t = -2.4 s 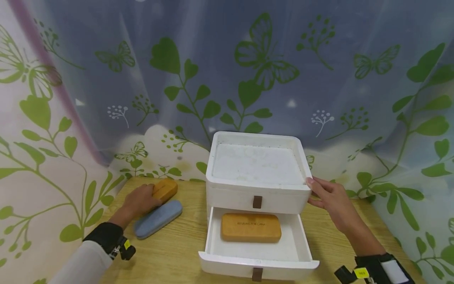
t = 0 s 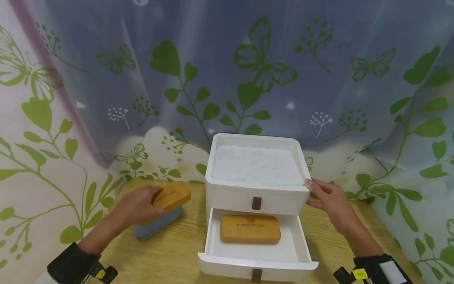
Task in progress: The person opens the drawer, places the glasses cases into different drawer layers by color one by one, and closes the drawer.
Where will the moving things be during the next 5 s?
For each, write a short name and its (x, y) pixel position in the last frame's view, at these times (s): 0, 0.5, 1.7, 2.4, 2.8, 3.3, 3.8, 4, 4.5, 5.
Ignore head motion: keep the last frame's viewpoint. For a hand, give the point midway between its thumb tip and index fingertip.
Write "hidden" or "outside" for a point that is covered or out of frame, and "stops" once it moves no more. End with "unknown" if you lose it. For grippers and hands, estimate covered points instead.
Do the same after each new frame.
tan wood-look glasses case: (165, 201) (168, 206) (177, 215) (186, 219) (195, 222) (212, 226) (224, 228) (229, 230) (241, 234) (250, 242)
left hand: (168, 196) (171, 201) (179, 211) (185, 216) (194, 218) (210, 221) (223, 223) (227, 224) (237, 228) (246, 234)

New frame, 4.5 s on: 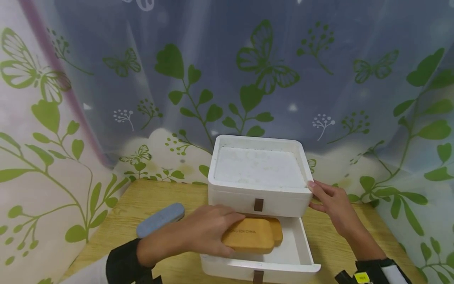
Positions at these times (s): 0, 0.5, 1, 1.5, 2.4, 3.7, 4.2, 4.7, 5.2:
tan wood-look glasses case: (243, 235) (252, 243) (253, 243) (251, 244) (252, 243) (247, 246) stops
tan wood-look glasses case: (275, 229) (275, 229) (275, 229) (275, 229) (256, 220) stops
left hand: (239, 229) (247, 235) (250, 236) (250, 237) (251, 235) (247, 240) (247, 241) (251, 239) (256, 236)

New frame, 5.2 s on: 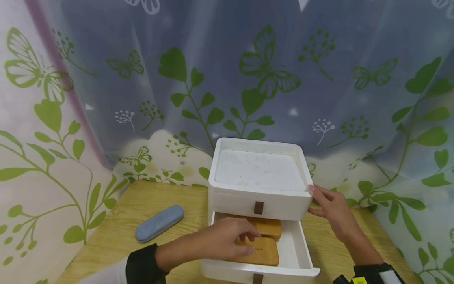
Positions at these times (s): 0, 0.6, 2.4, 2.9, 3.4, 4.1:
left hand: (256, 239) (262, 269) (249, 282) unknown

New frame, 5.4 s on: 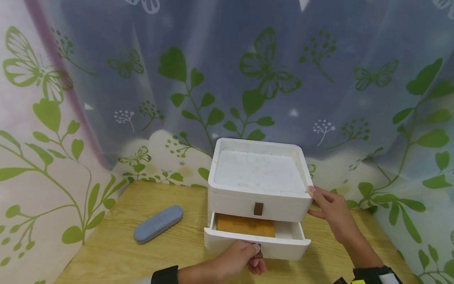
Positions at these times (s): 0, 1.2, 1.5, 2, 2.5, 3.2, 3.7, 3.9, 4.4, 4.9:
white drawer with brown tab: (258, 241) (256, 231) (255, 230) stops
white drawer with brown tab: hidden (264, 243) (264, 243) (264, 243) (264, 243) (264, 243) (264, 243) (264, 243) (264, 243) (253, 244)
left hand: (256, 249) (255, 232) (254, 230) (254, 227) (255, 228) (247, 238) (245, 240) (246, 241) (250, 243) (251, 243)

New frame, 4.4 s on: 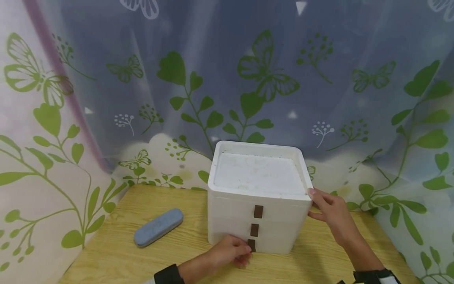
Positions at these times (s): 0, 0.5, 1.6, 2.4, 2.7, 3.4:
left hand: (250, 246) (251, 246) (250, 244) (251, 250) (251, 252) (251, 262)

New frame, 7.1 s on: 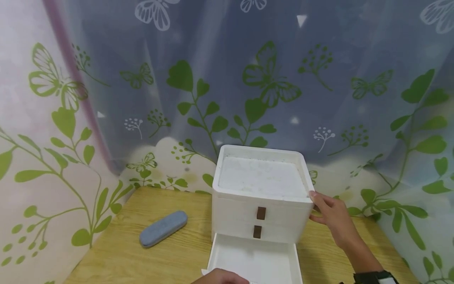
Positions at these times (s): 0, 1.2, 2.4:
left hand: (245, 280) (211, 228) (180, 215)

